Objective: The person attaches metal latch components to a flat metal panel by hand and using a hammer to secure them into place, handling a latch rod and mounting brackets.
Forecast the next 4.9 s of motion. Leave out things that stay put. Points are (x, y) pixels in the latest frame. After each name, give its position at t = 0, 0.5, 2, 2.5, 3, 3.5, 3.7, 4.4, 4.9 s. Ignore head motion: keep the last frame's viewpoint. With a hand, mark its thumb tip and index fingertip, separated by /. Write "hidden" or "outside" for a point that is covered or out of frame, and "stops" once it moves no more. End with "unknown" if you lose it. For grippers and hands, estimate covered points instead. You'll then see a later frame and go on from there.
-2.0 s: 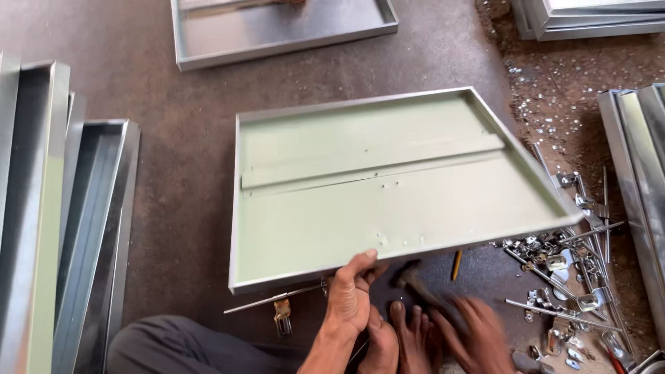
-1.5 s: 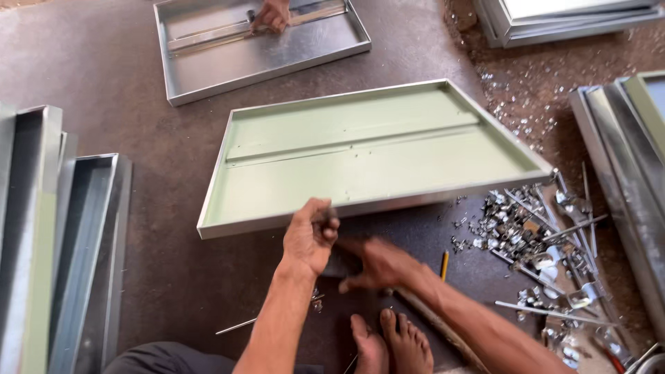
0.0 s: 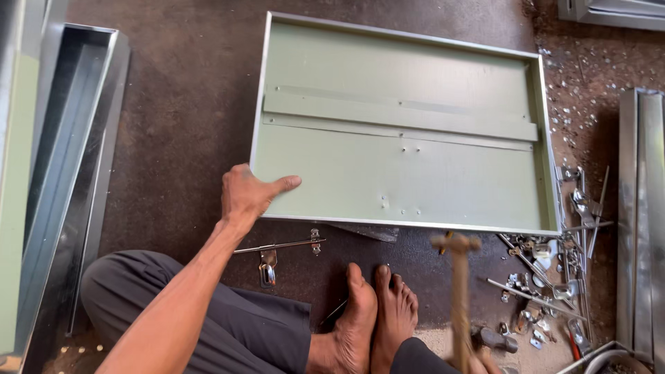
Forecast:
metal panel with pale green inner side: (403, 127) (406, 137) (397, 136) (438, 34) (437, 166) (429, 159) (376, 190) (376, 179) (376, 179)
wooden-handled hammer: (459, 291) (431, 261) (440, 292) (479, 338) (479, 338) (479, 338) (479, 338) (479, 338) hidden
metal latch rod with brackets: (270, 248) (270, 248) (270, 248) (270, 248) (270, 248) (242, 241) (225, 220) (271, 183) (372, 180)
left hand: (298, 186)/(274, 185) (299, 184)/(272, 179) (303, 201)/(263, 167) (360, 13)/outside (266, 158)/(303, 173) (261, 227)/(276, 213) (240, 202)/(236, 194) (292, 168)/(293, 163) (413, 195)/(413, 193)
right hand: (448, 326)/(464, 313) (444, 306)/(438, 311) (449, 330)/(457, 323) (387, 266)/(398, 242) (401, 273)/(401, 261) (468, 278)/(472, 259) (411, 316)/(425, 300) (482, 169)/(487, 166) (479, 174)/(478, 164)

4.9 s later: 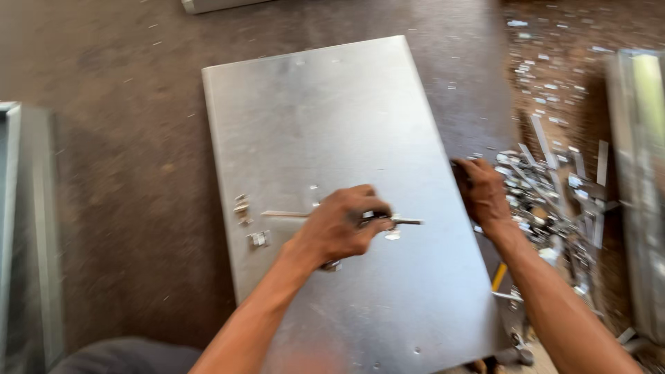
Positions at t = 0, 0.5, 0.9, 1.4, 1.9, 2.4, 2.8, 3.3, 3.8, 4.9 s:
metal latch rod with brackets: (341, 218) (310, 205) (276, 200) stops
left hand: (388, 225)/(388, 222) (358, 201)/(357, 199) (305, 200)/(303, 192) (317, 198)/(312, 195) (318, 200)/(314, 195) (317, 200)/(313, 195) (315, 199)/(313, 192) (317, 196)/(317, 189) (317, 199)/(316, 191) (308, 201)/(312, 191)
right hand: (458, 172)/(456, 160) (460, 173)/(456, 165) (444, 144)/(447, 141) (335, 180)/(328, 173) (321, 186)/(317, 185) (324, 183)/(318, 175) (325, 185)/(330, 172) (360, 133)/(368, 123) (360, 127)/(361, 126) (320, 198)/(327, 197)

